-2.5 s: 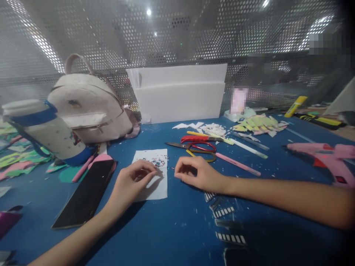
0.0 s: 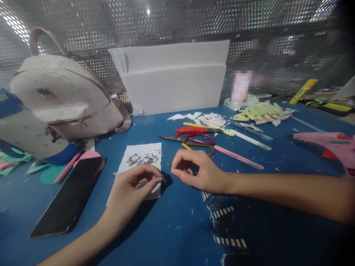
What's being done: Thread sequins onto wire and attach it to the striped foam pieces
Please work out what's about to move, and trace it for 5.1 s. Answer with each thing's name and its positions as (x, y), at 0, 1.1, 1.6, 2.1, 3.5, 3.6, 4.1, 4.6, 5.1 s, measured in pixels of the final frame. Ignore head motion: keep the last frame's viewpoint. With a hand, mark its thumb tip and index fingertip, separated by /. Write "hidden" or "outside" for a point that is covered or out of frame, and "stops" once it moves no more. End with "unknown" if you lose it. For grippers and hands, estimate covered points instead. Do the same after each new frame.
thin wire with sequins: (168, 176) (169, 182) (169, 185) (169, 185) (199, 171) (209, 175) (214, 161) (215, 171) (224, 173)
left hand: (162, 176)/(161, 178) (163, 183)/(160, 173) (164, 183)/(164, 176) (170, 181)/(162, 174) (187, 153)/(187, 152) (187, 159)/(190, 159) (200, 171)/(203, 173) (211, 169)/(211, 166) (207, 201)/(209, 188)
right hand: (174, 173)/(176, 175) (175, 182)/(178, 185) (176, 186)/(176, 189) (173, 185)/(168, 186) (199, 164)/(199, 165) (205, 159)/(206, 159) (230, 137)/(229, 138) (223, 177)/(223, 177) (236, 176)/(239, 179)

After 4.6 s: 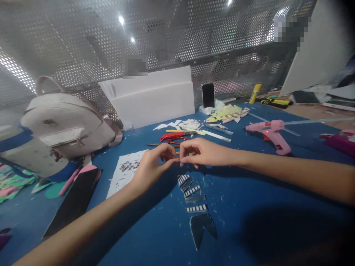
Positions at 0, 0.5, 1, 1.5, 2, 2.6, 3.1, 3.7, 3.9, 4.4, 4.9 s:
black-and-white striped foam fish: (196, 205) (196, 203) (197, 191) (169, 190) (167, 190) (167, 193) (168, 194) (171, 191) stops
thin wire with sequins: (180, 160) (185, 160) (182, 168) (171, 174) (154, 172) (158, 175) (158, 173) hidden hidden hidden hidden
left hand: (178, 159)/(177, 157) (181, 184)/(182, 175) (179, 176)/(179, 173) (161, 175)/(163, 171) (154, 178)/(159, 169) (154, 182)/(155, 174) (155, 183)/(159, 175) (156, 178)/(160, 170) (158, 179)/(162, 170) (159, 177)/(162, 170) (158, 176)/(161, 167)
right hand: (183, 162)/(184, 163) (192, 160)/(195, 162) (189, 170)/(191, 170) (174, 176)/(177, 176) (160, 177)/(162, 176) (166, 178)/(165, 178) (165, 175)/(166, 175) (168, 176)/(172, 176) (168, 173)/(172, 174) (161, 171)/(166, 172) (161, 171)/(167, 171)

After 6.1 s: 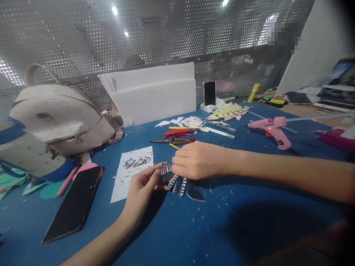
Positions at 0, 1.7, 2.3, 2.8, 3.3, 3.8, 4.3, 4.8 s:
black-and-white striped foam fish: (181, 185) (181, 183) (181, 183) (181, 183) (181, 179) stops
thin wire with sequins: hidden hidden (175, 158) (174, 150) (175, 153) (176, 150) (177, 150) (178, 155)
right hand: (179, 167)/(183, 169) (184, 160)/(184, 164) (182, 158)/(181, 160) (183, 151)/(182, 152) (183, 155)/(181, 156) (183, 150)/(183, 152) (184, 151)/(184, 153) (186, 154)/(185, 157)

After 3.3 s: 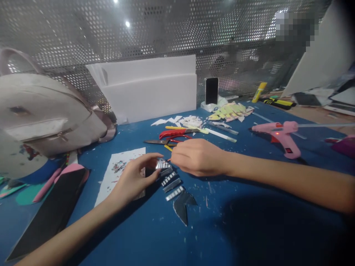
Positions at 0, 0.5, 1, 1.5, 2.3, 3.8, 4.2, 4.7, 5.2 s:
black-and-white striped foam fish: (174, 190) (173, 189) (173, 189) (173, 189) (174, 191) (147, 170) (159, 170) stops
thin wire with sequins: (169, 160) (169, 158) (170, 158) (171, 163) (168, 169) (138, 144) (144, 148) (141, 149) (140, 153)
left hand: (160, 169)/(164, 159) (164, 171)/(166, 159) (166, 172)/(167, 161) (165, 175)/(168, 162) (163, 173)/(168, 169) (137, 148)/(132, 139) (141, 149)/(134, 139) (138, 145)/(132, 138) (139, 146)/(134, 140)
right hand: (177, 163)/(175, 163) (177, 158)/(177, 160) (178, 159)/(179, 161) (180, 163)/(179, 165) (178, 170)/(175, 172) (147, 158)/(147, 159) (156, 156)/(156, 159) (156, 160)/(157, 163) (157, 160)/(157, 164)

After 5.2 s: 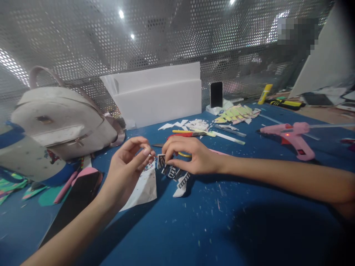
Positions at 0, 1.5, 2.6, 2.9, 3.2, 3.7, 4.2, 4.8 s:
black-and-white striped foam fish: (174, 173) (170, 177) (181, 184) stops
thin wire with sequins: (154, 155) (153, 157) (179, 162) (177, 164) (176, 162) (165, 162) (168, 164) (168, 164)
left hand: (152, 149)/(148, 144) (145, 144)/(140, 137) (161, 156)/(159, 152) (163, 159)/(161, 155) (165, 161)/(161, 159) (168, 161)/(166, 163) (171, 162)/(171, 165) (172, 163)/(171, 166)
right hand: (170, 162)/(170, 166) (170, 163)/(171, 164) (166, 158)/(170, 157) (164, 160)/(168, 160) (165, 157)/(167, 157) (166, 159)/(167, 161) (169, 158)/(169, 161) (169, 157)/(169, 160)

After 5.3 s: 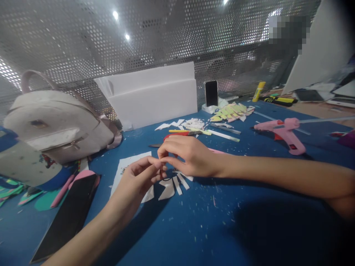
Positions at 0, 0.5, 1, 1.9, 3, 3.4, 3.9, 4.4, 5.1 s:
thin wire with sequins: (163, 163) (172, 162) (164, 164) (164, 163) (171, 162) (164, 163) (164, 163) stops
left hand: (164, 161)/(165, 167) (163, 161)/(164, 166) (163, 162)/(165, 168) (163, 161)/(164, 166) (153, 156)/(153, 161) (158, 161)/(157, 162) (160, 163)/(160, 162) (156, 160)/(156, 166) (159, 161)/(159, 169)
right hand: (163, 160)/(164, 162) (163, 155)/(164, 158) (162, 158)/(162, 161) (163, 156)/(164, 162) (157, 158)/(161, 158) (158, 166)/(160, 164) (157, 164)/(161, 163) (157, 157)/(159, 163) (161, 159)/(162, 160)

